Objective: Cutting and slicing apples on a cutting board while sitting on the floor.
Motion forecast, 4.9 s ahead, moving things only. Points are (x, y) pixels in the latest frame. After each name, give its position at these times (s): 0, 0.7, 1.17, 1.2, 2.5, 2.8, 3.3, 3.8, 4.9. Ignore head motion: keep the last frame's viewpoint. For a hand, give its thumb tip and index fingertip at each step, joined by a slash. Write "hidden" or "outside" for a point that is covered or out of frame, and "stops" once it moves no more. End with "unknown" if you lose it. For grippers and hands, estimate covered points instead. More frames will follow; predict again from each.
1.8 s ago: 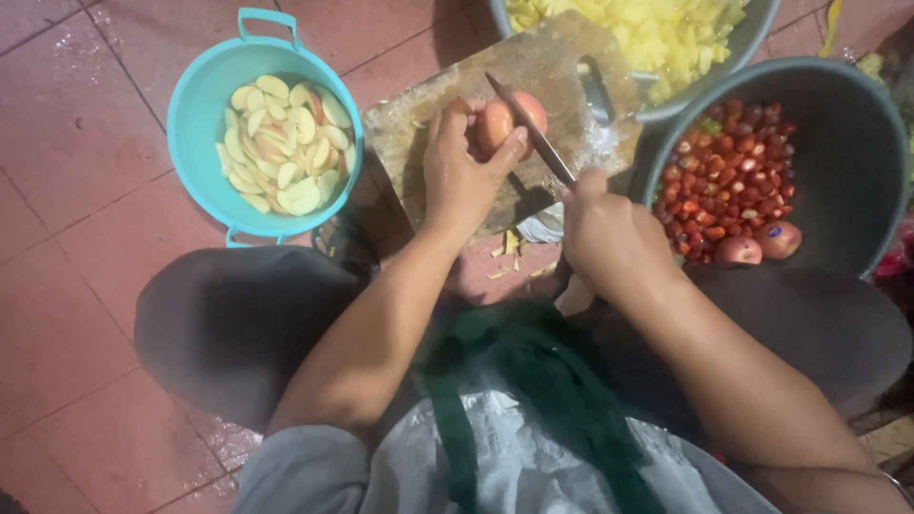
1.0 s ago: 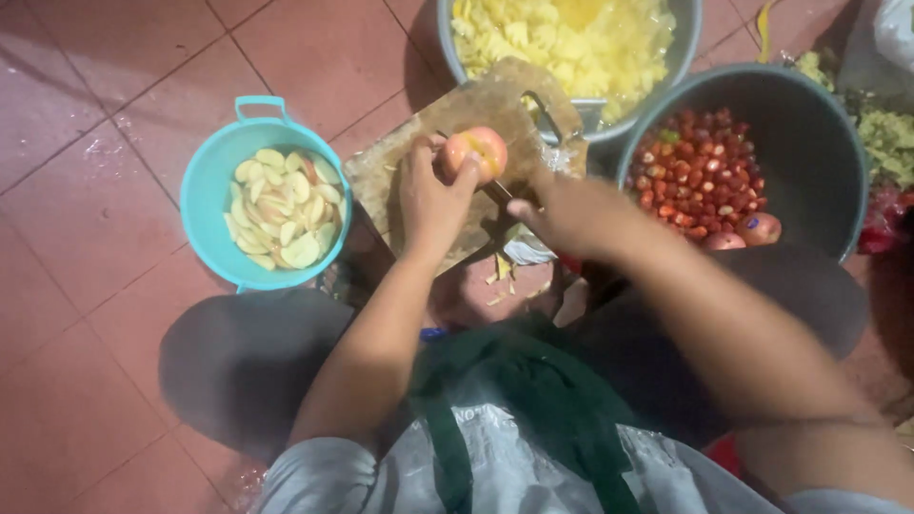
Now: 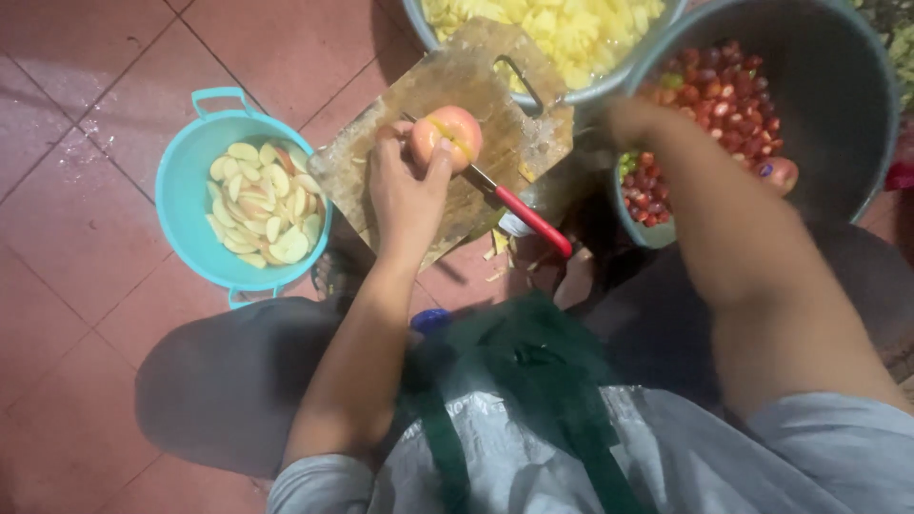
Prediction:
red-handled kitchen knife: (488, 184) (489, 171) (484, 159) (482, 157) (477, 183) (493, 172) (454, 167) (433, 209) (412, 213)
red apple: (446, 138) (424, 151) (422, 157) (421, 158) (435, 156) (409, 164) (411, 161) (382, 162) (412, 177)
left hand: (449, 149)/(414, 131) (445, 161)/(397, 137) (439, 165)/(395, 142) (440, 164)/(396, 141) (450, 177)/(430, 154) (427, 167)/(397, 154) (401, 150)/(405, 146) (345, 155)/(390, 153) (366, 181)/(410, 168)
right hand: (596, 141)/(592, 138) (518, 206)/(515, 178) (502, 191)/(511, 169) (500, 188)/(508, 166) (498, 205)/(505, 195) (500, 197)/(515, 189) (445, 197)/(451, 159) (454, 219)/(418, 167) (449, 222)/(423, 172)

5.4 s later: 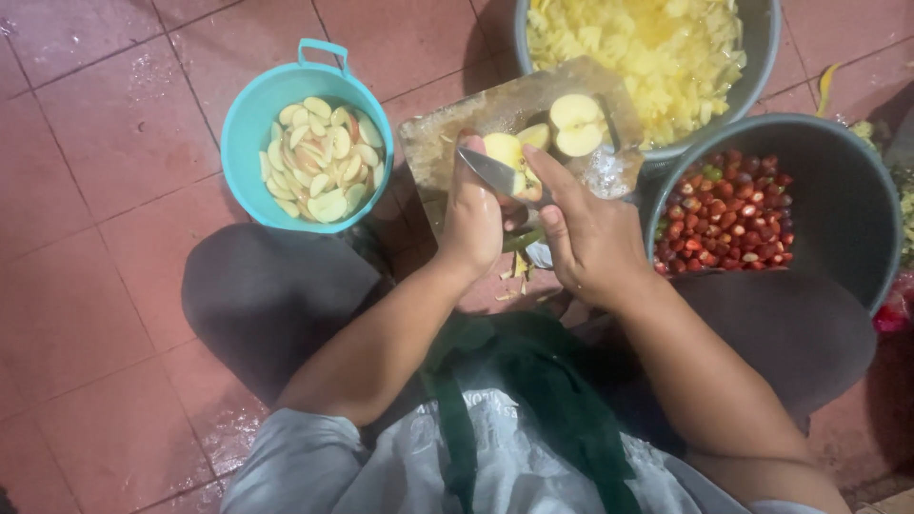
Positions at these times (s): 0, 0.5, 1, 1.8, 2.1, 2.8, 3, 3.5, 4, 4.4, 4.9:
red-handled kitchen knife: (514, 184) (521, 194) (526, 198) (531, 201) (541, 200) (685, 183) (679, 198) (590, 202) (567, 199) (569, 204) (544, 204)
red apple: (503, 157) (511, 163) (511, 164) (518, 168) (523, 174) (531, 189) (532, 188) (508, 165) (475, 157) (475, 164) (463, 155)
apple core piece: hidden hidden hidden (546, 192) (560, 193) (703, 178) hidden hidden hidden hidden hidden
left hand: (465, 141)/(510, 165) (474, 145)/(514, 158) (470, 140)/(515, 157) (485, 160)/(508, 156) (504, 174)/(502, 143) (508, 154)/(526, 164) (511, 154)/(528, 160) (496, 156)/(515, 133) (448, 129)/(470, 132) (450, 133)/(464, 130) (433, 131)/(447, 133)
right hand: (544, 207)/(537, 149) (549, 216)/(543, 157) (557, 207)/(544, 160) (553, 215)/(549, 163) (556, 213)/(559, 165) (706, 192)/(694, 204) (693, 191)/(685, 214) (618, 207)/(612, 155) (596, 229)/(571, 194) (586, 225)/(565, 196) (562, 222)/(548, 198)

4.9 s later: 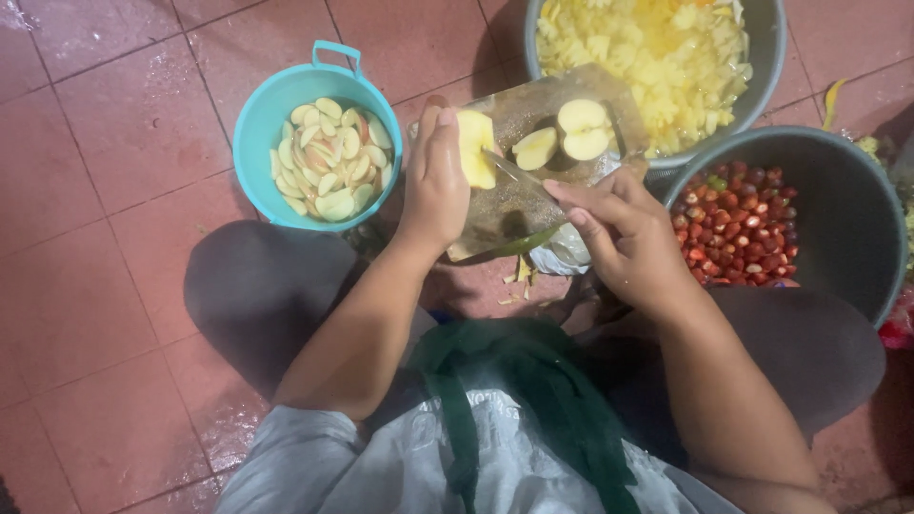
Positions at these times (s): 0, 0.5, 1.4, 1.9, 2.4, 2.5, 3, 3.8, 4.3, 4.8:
red-handled kitchen knife: (554, 198) (570, 201) (549, 220) (572, 185) (585, 185) (584, 194) (552, 206) (568, 208) (570, 199) (572, 198)
red apple: (476, 148) (478, 152) (466, 142) (512, 176) (517, 205) (501, 191) (502, 176) (517, 165) (520, 171) (514, 182)
left hand: (447, 123)/(460, 126) (453, 121)/(466, 125) (429, 126)/(452, 125) (482, 157)/(507, 154) (494, 175)/(510, 180) (484, 163)/(491, 169) (503, 189)/(487, 149) (527, 189)/(503, 147) (525, 198)/(512, 154) (520, 206)/(520, 159)
right hand: (572, 217)/(558, 192) (584, 220)/(568, 191) (566, 220)/(537, 203) (531, 207)/(551, 162) (544, 211)/(552, 202) (561, 214)/(563, 215) (557, 224)/(571, 211) (571, 222)/(576, 208) (577, 233)/(582, 178) (577, 232)/(585, 174)

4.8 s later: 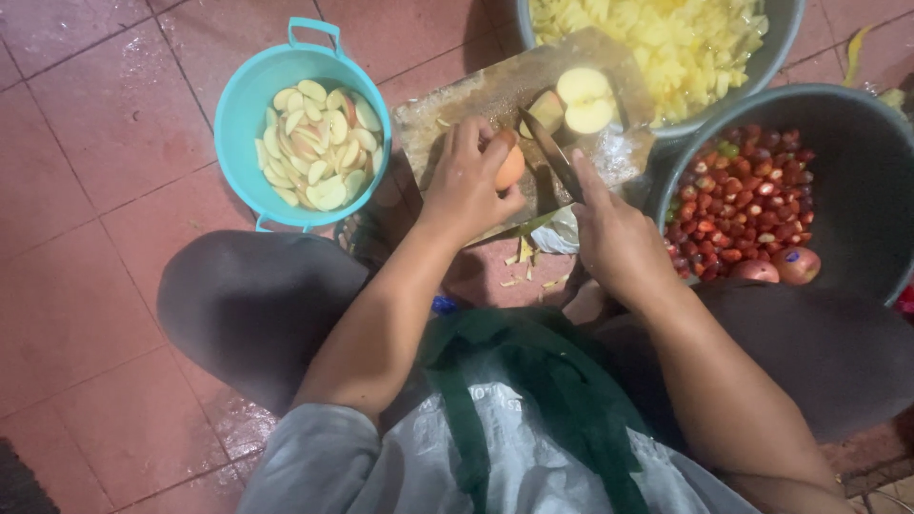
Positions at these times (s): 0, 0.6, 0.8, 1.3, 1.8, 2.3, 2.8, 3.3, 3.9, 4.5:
red-handled kitchen knife: (568, 178) (559, 190) (557, 187) (563, 181) (561, 185) (544, 170) (562, 183) (546, 175) (558, 181) (543, 177)
red apple: (506, 164) (495, 154) (496, 152) (503, 141) (503, 143) (503, 143) (505, 144) (501, 142) stops
left hand: (514, 189)/(511, 139) (495, 143)/(470, 119) (516, 163)/(487, 129) (514, 163)/(488, 128) (518, 166)/(487, 131) (519, 166)/(488, 134) (521, 165)/(488, 132) (519, 165)/(488, 138) (511, 161)/(491, 133) (508, 163)/(492, 138)
right hand: (575, 213)/(581, 151) (566, 220)/(569, 156) (565, 219)/(563, 160) (571, 215)/(572, 156) (571, 218)/(571, 159) (557, 209)/(553, 149) (574, 226)/(572, 166) (570, 221)/(560, 155) (578, 219)/(569, 162) (572, 227)/(560, 162)

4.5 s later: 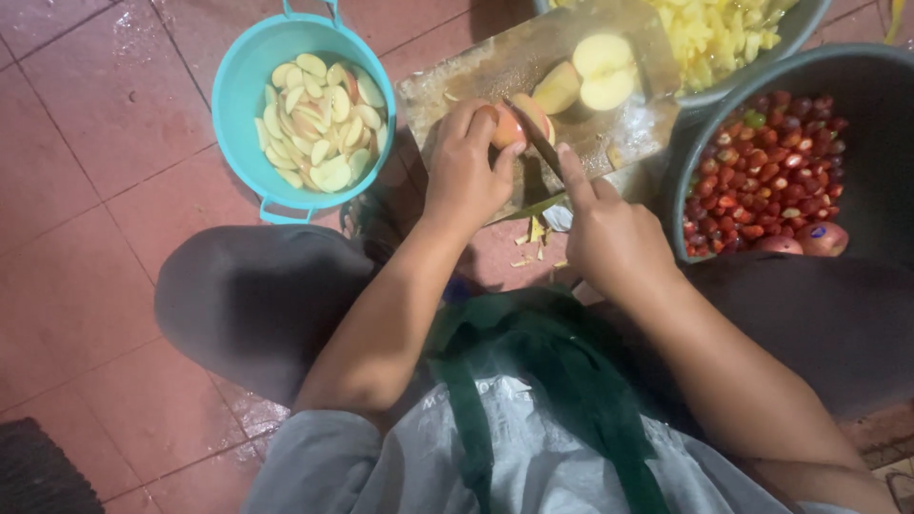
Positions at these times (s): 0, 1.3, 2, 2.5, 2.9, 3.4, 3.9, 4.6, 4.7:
red-handled kitchen knife: (554, 163) (536, 158) (568, 169) (557, 167) (534, 157) (557, 164) (554, 165) (543, 158) (535, 153)
right hand: (584, 216)/(572, 147) (560, 216)/(555, 142) (589, 215)/(580, 155) (587, 217)/(572, 150) (562, 213)/(551, 143) (582, 206)/(572, 149) (590, 221)/(571, 151) (573, 212)/(559, 140) (567, 211)/(551, 138)

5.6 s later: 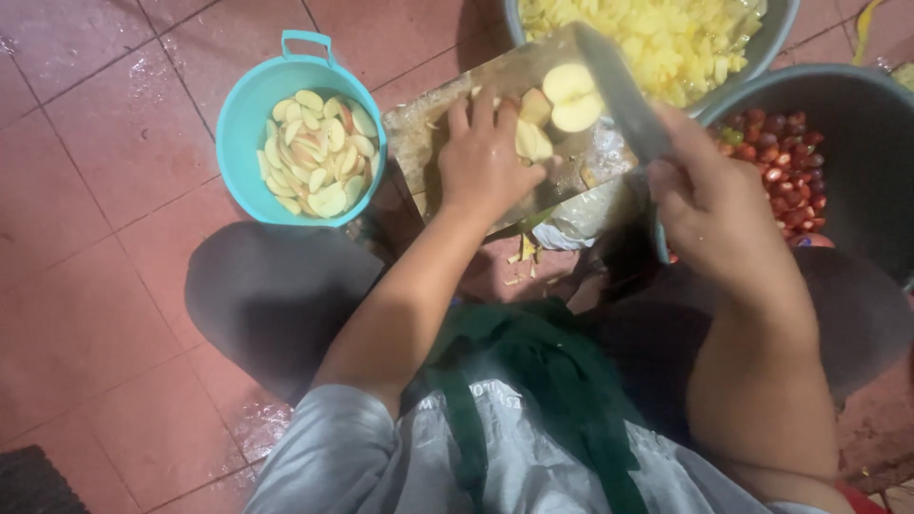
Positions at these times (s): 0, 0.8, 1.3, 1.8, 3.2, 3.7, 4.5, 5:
red-handled kitchen knife: (650, 140) (578, 135) (574, 135) (596, 134) (580, 155) (558, 172) (535, 180) (528, 178)
apple wedge: (536, 106) (536, 106) (536, 106) (536, 106) (488, 145) (499, 147) (485, 152) (487, 152)
thin apple slice: (541, 144) (541, 144) (541, 144) (498, 160) hidden hidden hidden hidden
left hand: (552, 165)/(512, 94) (500, 141)/(476, 122) (340, 113)/(298, 67) (503, 178)/(510, 140) (507, 168)/(477, 129) (494, 173)/(492, 137) (498, 175)/(485, 147) (497, 173)/(489, 149)
right hand: (655, 170)/(656, 106) (593, 168)/(579, 106) (587, 164)/(573, 104) (605, 160)/(594, 97) (581, 185)/(587, 127) (566, 200)/(563, 147) (567, 225)/(545, 170) (555, 260)/(547, 170)

